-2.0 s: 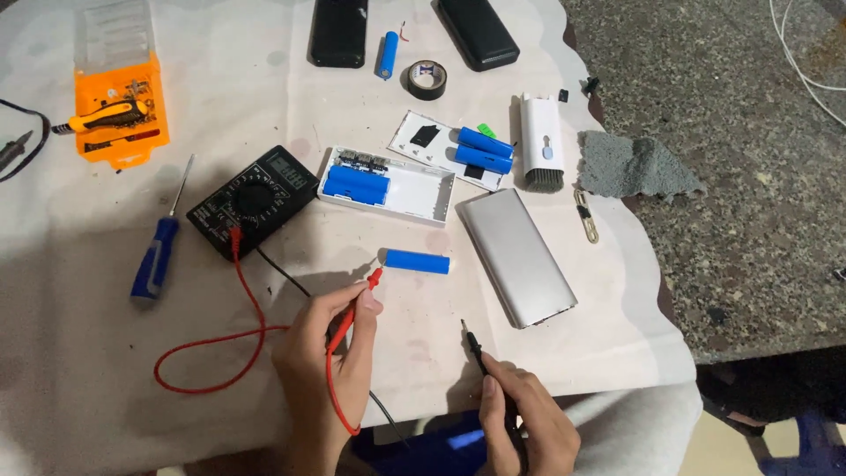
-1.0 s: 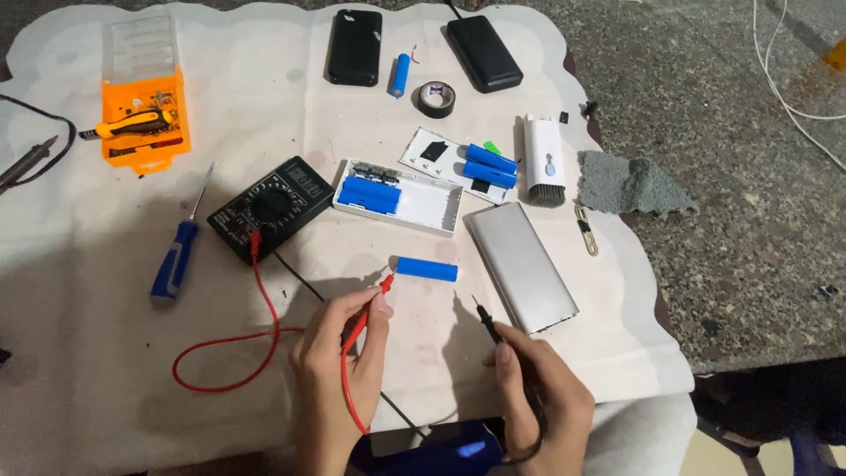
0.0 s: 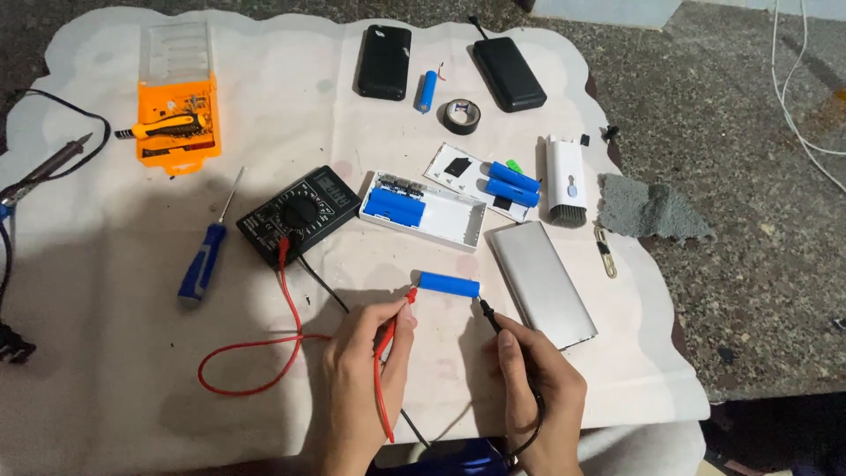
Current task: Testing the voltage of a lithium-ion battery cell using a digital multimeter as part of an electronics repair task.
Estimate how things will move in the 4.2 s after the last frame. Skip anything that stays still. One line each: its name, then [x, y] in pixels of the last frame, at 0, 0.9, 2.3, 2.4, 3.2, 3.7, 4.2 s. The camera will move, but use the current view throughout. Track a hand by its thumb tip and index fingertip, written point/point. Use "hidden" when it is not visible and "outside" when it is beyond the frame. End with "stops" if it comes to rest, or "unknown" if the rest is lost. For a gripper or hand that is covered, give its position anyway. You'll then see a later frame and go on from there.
red multimeter probe: [395, 324] [395, 323] [378, 334] [377, 335] [392, 329] stops
left hand: [408, 317]/[403, 311] [404, 320]/[402, 312] [389, 320]/[384, 320] [389, 319]/[384, 321] [402, 322]/[400, 320] stops

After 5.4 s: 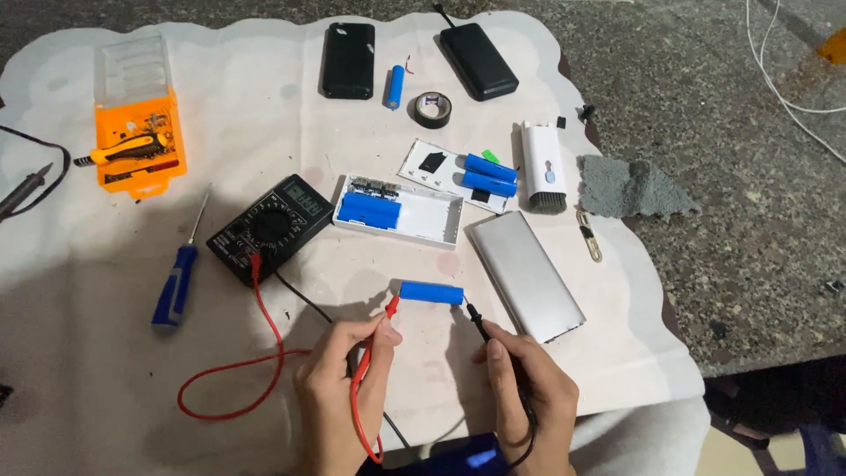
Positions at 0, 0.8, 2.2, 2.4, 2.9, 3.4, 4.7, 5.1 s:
blue lithium-ion battery cell: [431, 292] [434, 294] [434, 304] [435, 303] [435, 305] stops
left hand: [387, 329]/[382, 328] [386, 333]/[383, 332] [387, 330]/[384, 329] [389, 330]/[384, 330] [389, 329]/[385, 329] [386, 332]/[382, 330] [380, 337]/[378, 342] [380, 336]/[376, 345]
right hand: [495, 349]/[481, 328] [495, 351]/[481, 330] [500, 355]/[485, 342] [500, 351]/[483, 343] [479, 337]/[485, 349] [503, 345]/[485, 334] stops

